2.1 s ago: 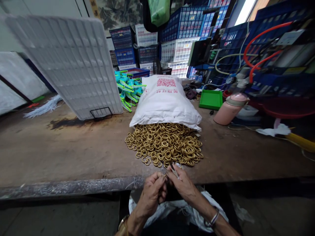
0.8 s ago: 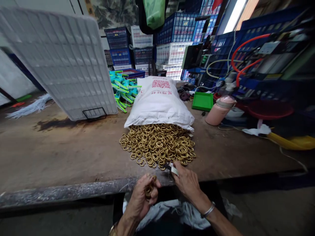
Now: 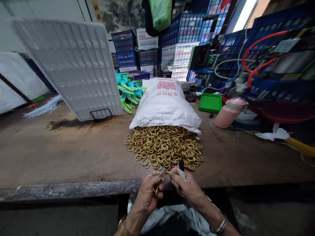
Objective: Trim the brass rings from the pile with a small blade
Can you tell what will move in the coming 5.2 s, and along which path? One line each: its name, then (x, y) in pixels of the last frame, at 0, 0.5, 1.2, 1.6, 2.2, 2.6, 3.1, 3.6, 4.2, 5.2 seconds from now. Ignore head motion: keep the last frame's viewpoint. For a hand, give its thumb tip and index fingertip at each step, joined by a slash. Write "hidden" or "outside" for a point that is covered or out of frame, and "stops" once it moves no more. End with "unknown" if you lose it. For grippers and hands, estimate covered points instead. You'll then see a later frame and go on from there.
small blade with white handle: (182, 170) (178, 173) (172, 176) (174, 179) (173, 176) (146, 171) (141, 169) (164, 164) (173, 177) (167, 183)
handful of brass rings: (157, 191) (156, 194) hidden hidden hidden (149, 212) hidden hidden hidden hidden
brass ring: (168, 172) (164, 177) (163, 181) (163, 182) (166, 196) hidden hidden hidden hidden hidden
brass ring: hidden hidden hidden hidden hidden hidden hidden (156, 167) (163, 182) (157, 178)
left hand: (161, 176)/(161, 174) (161, 176)/(162, 179) (162, 179)/(164, 187) (161, 179)/(160, 188) (162, 194)/(161, 203) (149, 196)/(152, 200) (154, 198)/(157, 198) unknown
right hand: (171, 171)/(174, 178) (167, 176)/(170, 182) (164, 177)/(166, 181) (168, 178)/(168, 183) (178, 181)/(174, 180) (157, 176)/(149, 164) (151, 168)/(146, 166) (157, 165)/(158, 170) (165, 179)/(167, 185) (165, 182)/(164, 187)

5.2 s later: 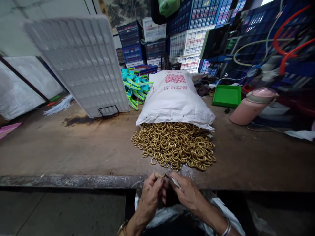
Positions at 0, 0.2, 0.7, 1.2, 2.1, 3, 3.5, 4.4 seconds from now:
small blade with white handle: (174, 182) (171, 181) (171, 175) (163, 165) (179, 162) (173, 171) (168, 174) (151, 159)
brass ring: (163, 177) (163, 179) (165, 191) (154, 185) hidden hidden hidden hidden
brass ring: hidden hidden hidden hidden (165, 167) (166, 171) (161, 173) (149, 179)
left hand: (162, 177)/(163, 184) (161, 178)/(164, 185) (163, 191)/(165, 201) (152, 180)/(155, 179) (164, 167)/(164, 171) (163, 171)/(164, 175) (164, 172)/(163, 176) (148, 179)/(150, 173)
right hand: (173, 181)/(172, 186) (174, 186)/(169, 187) (179, 182)/(173, 178) (172, 166)/(167, 164) (168, 165)/(171, 172) (170, 171)/(169, 175) (174, 179)/(167, 175) (159, 161)/(156, 156)

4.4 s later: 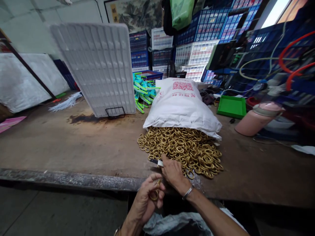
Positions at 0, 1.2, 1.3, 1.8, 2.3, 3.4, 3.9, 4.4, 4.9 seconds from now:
small blade with white handle: (158, 163) (174, 174) (175, 173) (171, 180) (169, 174) (167, 174) (171, 172) (173, 169) (166, 177)
brass ring: hidden (166, 176) (166, 176) (165, 179) (168, 186) hidden hidden hidden hidden
left hand: (158, 182)/(159, 177) (166, 176)/(166, 184) (166, 176)/(166, 184) (168, 175)/(166, 182) (166, 185)/(165, 193) (155, 172)/(156, 175) (162, 174)/(162, 183) (161, 174)/(162, 181) (160, 173)/(160, 180)
right hand: (166, 165)/(163, 161) (167, 173)/(170, 179) (168, 172)/(171, 178) (178, 185)/(170, 182) (175, 181)/(170, 177) (164, 173)/(164, 174) (165, 171)/(168, 177) (167, 169)/(167, 176) (171, 184)/(164, 181)

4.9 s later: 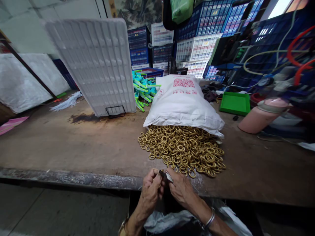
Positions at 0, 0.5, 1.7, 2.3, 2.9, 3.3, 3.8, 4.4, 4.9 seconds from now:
small blade with white handle: (167, 176) (167, 167) (160, 161) (163, 163) (170, 167) (172, 165) (171, 171) (165, 176) (169, 172)
brass ring: hidden hidden hidden hidden (162, 171) (163, 172) (163, 174) (158, 175) (162, 178)
left hand: (161, 172)/(161, 179) (156, 172)/(159, 180) (152, 172)/(152, 177) (153, 169)/(154, 170) (161, 170)/(161, 176) (163, 171)/(164, 178) (160, 174)/(161, 180) (159, 172)/(159, 179) (162, 178)/(161, 187)
right hand: (172, 183)/(166, 180) (176, 173)/(170, 166) (165, 165)/(163, 161) (166, 166)/(164, 165) (163, 167)/(166, 176) (165, 166)/(168, 174) (164, 168)/(166, 175) (172, 181)/(165, 177) (179, 179)/(172, 174)

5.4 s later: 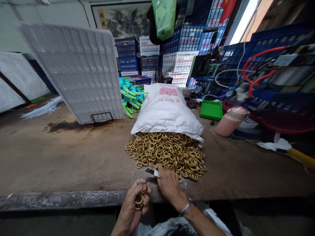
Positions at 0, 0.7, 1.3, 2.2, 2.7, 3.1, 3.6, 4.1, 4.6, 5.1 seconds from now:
small blade with white handle: (154, 172) (163, 172) (162, 171) (158, 179) (155, 180) (155, 173) (150, 170) (152, 170) (159, 169) (160, 174)
handful of brass rings: (139, 200) hidden hidden hidden hidden (140, 195) (132, 192) hidden hidden hidden
brass ring: hidden (156, 178) (154, 177) (149, 179) (148, 180) (145, 178) (136, 182) hidden hidden hidden
brass ring: hidden hidden hidden hidden hidden hidden hidden hidden (150, 175) (157, 184)
left hand: (142, 184)/(145, 184) (151, 181)/(152, 182) (154, 179)/(154, 184) (147, 177)/(147, 183) (147, 178)/(145, 185) (141, 179)/(143, 185) (135, 178)/(138, 175) unknown
right hand: (162, 177)/(158, 169) (160, 174)/(160, 176) (154, 175)/(157, 180) (160, 181)/(156, 184) (160, 185)/(153, 184) (164, 178)/(158, 174) (157, 173)/(155, 162) (159, 175)/(156, 164) (154, 174)/(154, 174) (153, 175)/(155, 180)

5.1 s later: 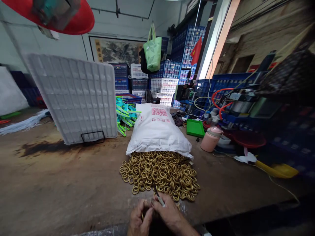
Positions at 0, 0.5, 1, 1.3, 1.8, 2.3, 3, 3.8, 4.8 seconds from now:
small blade with white handle: (159, 199) (173, 212) (191, 224) (184, 235) (188, 215) (179, 207) (184, 210) (186, 213) (177, 224)
brass ring: (158, 211) (169, 222) outside outside outside hidden hidden hidden hidden
brass ring: hidden hidden hidden hidden hidden hidden (175, 211) (180, 221) (180, 228)
left hand: (154, 207)/(155, 212) (171, 226)/(167, 233) outside outside outside outside unknown
right hand: (153, 201)/(155, 206) (165, 213)/(166, 218) (183, 223)/outside outside (197, 224)/(188, 218) (183, 211)/(181, 208) (182, 211)/(181, 215) (179, 215)/(181, 223) (188, 230)/(180, 225)

